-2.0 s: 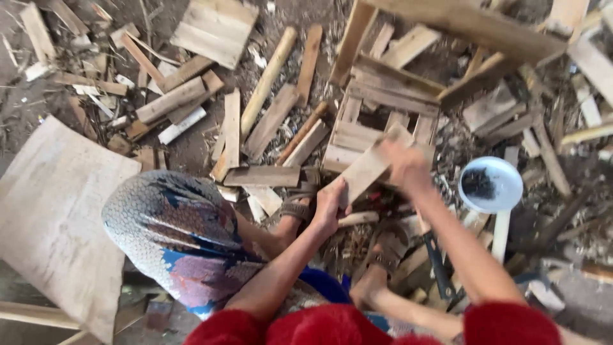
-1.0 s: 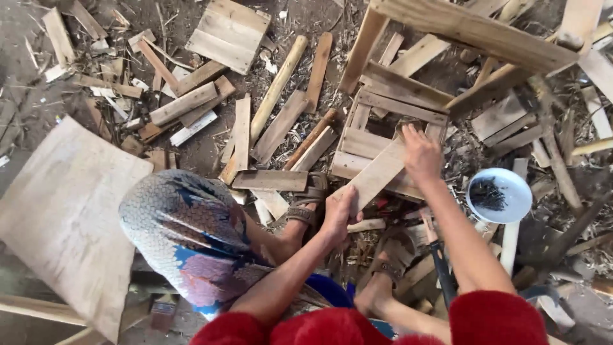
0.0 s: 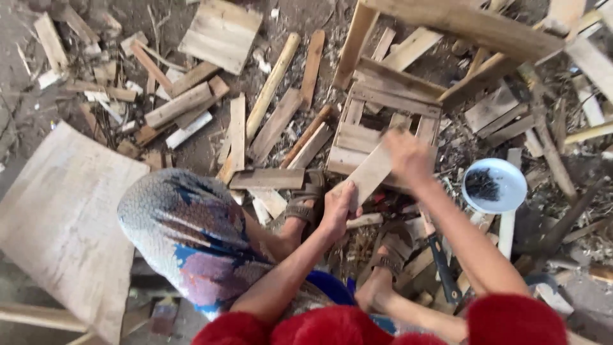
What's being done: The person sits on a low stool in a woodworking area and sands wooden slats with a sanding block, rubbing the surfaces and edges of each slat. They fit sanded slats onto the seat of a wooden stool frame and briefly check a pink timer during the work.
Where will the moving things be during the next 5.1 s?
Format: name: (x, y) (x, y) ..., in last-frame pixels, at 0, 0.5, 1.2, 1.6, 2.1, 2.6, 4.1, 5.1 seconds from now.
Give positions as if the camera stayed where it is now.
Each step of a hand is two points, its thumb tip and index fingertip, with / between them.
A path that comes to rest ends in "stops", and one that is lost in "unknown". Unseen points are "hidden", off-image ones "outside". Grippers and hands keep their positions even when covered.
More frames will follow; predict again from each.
reddish-brown sandpaper piece: (393, 136) (395, 135) (398, 144) (405, 145) (380, 172) (415, 143) (409, 147) (381, 168)
right hand: (394, 150)/(385, 138) (394, 145)/(386, 136) (399, 157)/(388, 144) (408, 165)/(395, 147) (390, 181)/(378, 167) (413, 155)/(406, 139) (402, 161)/(396, 149) (387, 177)/(377, 164)

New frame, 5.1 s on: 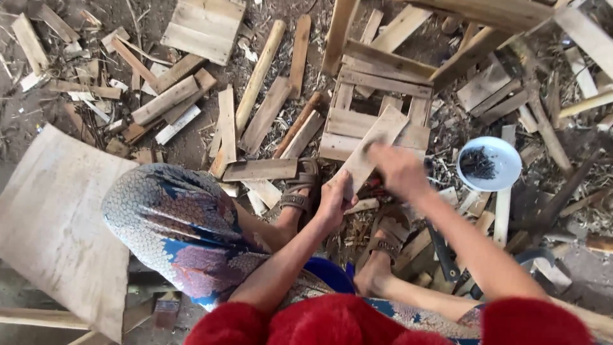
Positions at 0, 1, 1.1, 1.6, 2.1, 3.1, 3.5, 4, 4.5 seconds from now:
pale wooden slat: (368, 153) (345, 119) (331, 107) (325, 92) (329, 100) (328, 97) (329, 96) (331, 98) (385, 95)
reddish-brown sandpaper piece: (374, 149) (415, 130) (410, 128) (406, 129) (370, 129) (415, 134) (424, 151) (375, 160) (460, 153)
left hand: (347, 172)/(351, 181) (331, 163)/(335, 164) (318, 153)/(324, 151) (316, 121)/(313, 120) (315, 123)/(317, 128) (317, 122)/(315, 128) (315, 124)/(316, 128) (316, 122)/(315, 127) (358, 141)/(356, 130)
right hand: (381, 158)/(370, 146) (411, 144)/(418, 125) (396, 147)/(399, 127) (398, 144)/(396, 124) (370, 140)/(364, 126) (401, 147)/(398, 129) (410, 166)/(407, 149) (373, 177)/(375, 154) (479, 156)/(480, 147)

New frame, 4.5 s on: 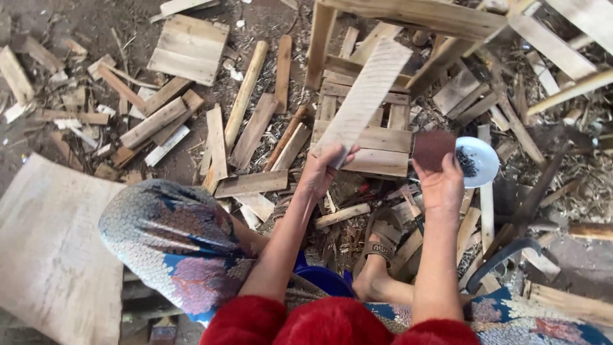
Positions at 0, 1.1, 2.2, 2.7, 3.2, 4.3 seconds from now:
pale wooden slat: (361, 103) (357, 187) (336, 146) (339, 157) (350, 151) (331, 155)
reddish-brown sandpaper piece: (434, 151) (370, 184) (363, 152) (369, 151) (348, 154) (365, 134)
left hand: (340, 146)/(337, 136) (361, 150)/(360, 148) (307, 129)/(309, 112) (286, 133)/(304, 148) (314, 132)/(316, 164) (293, 133)/(304, 142)
right hand: (451, 153)/(451, 145) (388, 180)/(382, 178) (365, 169)/(365, 153) (371, 166)/(368, 148) (356, 166)/(349, 149) (368, 152)/(363, 130)

